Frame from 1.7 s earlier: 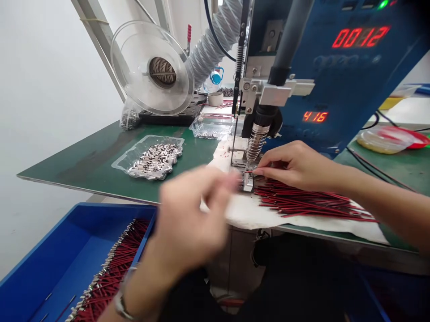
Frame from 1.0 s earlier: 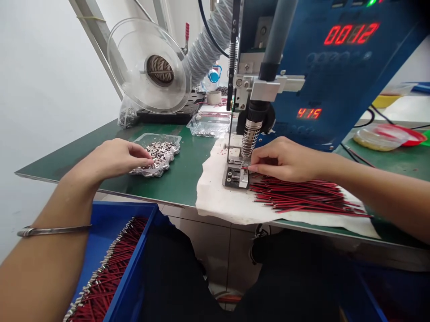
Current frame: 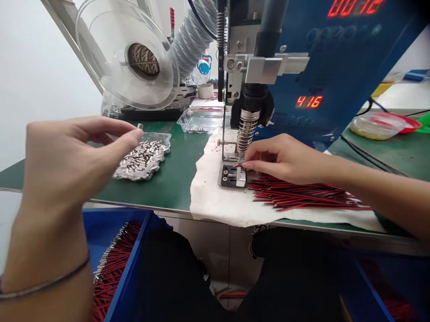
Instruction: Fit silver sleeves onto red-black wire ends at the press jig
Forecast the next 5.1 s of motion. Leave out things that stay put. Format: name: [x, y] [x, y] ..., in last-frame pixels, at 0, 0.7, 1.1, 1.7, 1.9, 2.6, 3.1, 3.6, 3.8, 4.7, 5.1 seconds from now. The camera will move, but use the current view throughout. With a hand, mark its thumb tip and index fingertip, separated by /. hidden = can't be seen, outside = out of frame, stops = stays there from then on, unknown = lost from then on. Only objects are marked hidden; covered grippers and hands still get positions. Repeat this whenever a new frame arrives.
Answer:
silver metal sleeve: [140, 128] [226, 155] [228, 156] [234, 161] [237, 162] [235, 162] [236, 160] [236, 161] [236, 160] [237, 161] [229, 165]
left hand: [142, 137]/[141, 135] [218, 158]/[228, 155] [220, 162]/[231, 155] [227, 165]/[232, 163] [227, 164]/[234, 162] [229, 165]/[234, 163] [230, 163]/[234, 161] [229, 164]/[235, 162] [229, 164]/[234, 162] [229, 164]/[235, 162] [222, 166]/[227, 173]

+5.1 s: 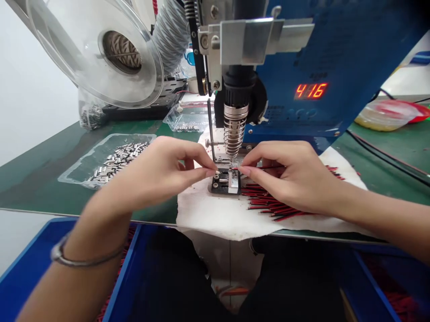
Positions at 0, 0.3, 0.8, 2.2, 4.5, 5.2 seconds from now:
silver metal sleeve: [218, 172] [204, 184] [210, 184] hidden hidden [215, 183]
clear plastic tray heaped with silver sleeves: [109, 160] [109, 160] [109, 160] [110, 160] hidden [119, 143]
left hand: [210, 173]/[216, 181] [202, 177]/[206, 186] [206, 180]/[210, 188] [126, 198]/[129, 199] [201, 170]/[204, 173] [213, 191]/[206, 199]

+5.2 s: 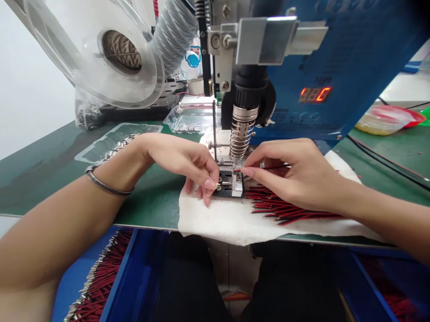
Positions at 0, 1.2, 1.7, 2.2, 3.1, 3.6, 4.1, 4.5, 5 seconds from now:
silver metal sleeve: [218, 186] [227, 171] [227, 171] [229, 170] [229, 174] [229, 175] [230, 173] stops
left hand: [216, 195]/[209, 203] [232, 178]/[209, 187] [232, 177]/[209, 183] [235, 177]/[212, 190] [232, 181]/[211, 190] [236, 183]/[214, 190] [234, 178]/[213, 193] [232, 181]/[211, 182] [237, 175]/[211, 188]

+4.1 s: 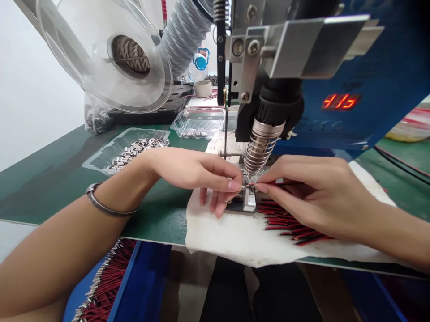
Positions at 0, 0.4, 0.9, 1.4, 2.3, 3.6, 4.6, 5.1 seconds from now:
left hand: [248, 193]/[225, 209] [245, 196]/[222, 196] [251, 188]/[222, 203] [249, 190]/[224, 207] [249, 186]/[225, 208] [253, 187]/[224, 209] [244, 183]/[224, 212] [243, 182]/[225, 209]
right hand: [258, 182]/[258, 190] [260, 183]/[261, 192] [259, 184]/[259, 192] [252, 195]/[263, 194] [256, 180]/[258, 187] [262, 181]/[259, 192] [255, 181]/[247, 186] [252, 181]/[250, 187]

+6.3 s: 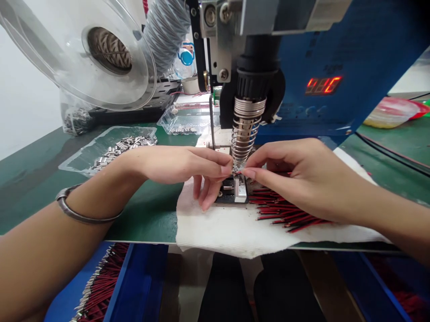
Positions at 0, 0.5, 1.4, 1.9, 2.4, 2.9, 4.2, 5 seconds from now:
left hand: [235, 174]/[215, 204] [237, 176]/[215, 203] [239, 175]/[216, 199] [236, 174]/[215, 200] [230, 176]/[215, 181] [237, 175]/[218, 183] [241, 181]/[216, 184] [243, 182]/[214, 187]

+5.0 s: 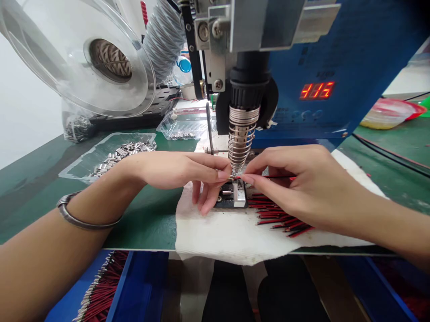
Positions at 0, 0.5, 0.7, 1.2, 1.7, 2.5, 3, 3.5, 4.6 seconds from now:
left hand: [242, 187]/[212, 192] [240, 188]/[217, 190] [239, 187]/[217, 189] [239, 183]/[215, 203] [236, 180]/[215, 203] [240, 188]/[215, 190] [241, 191]/[216, 190] [240, 181]/[214, 203] [240, 193]/[214, 195]

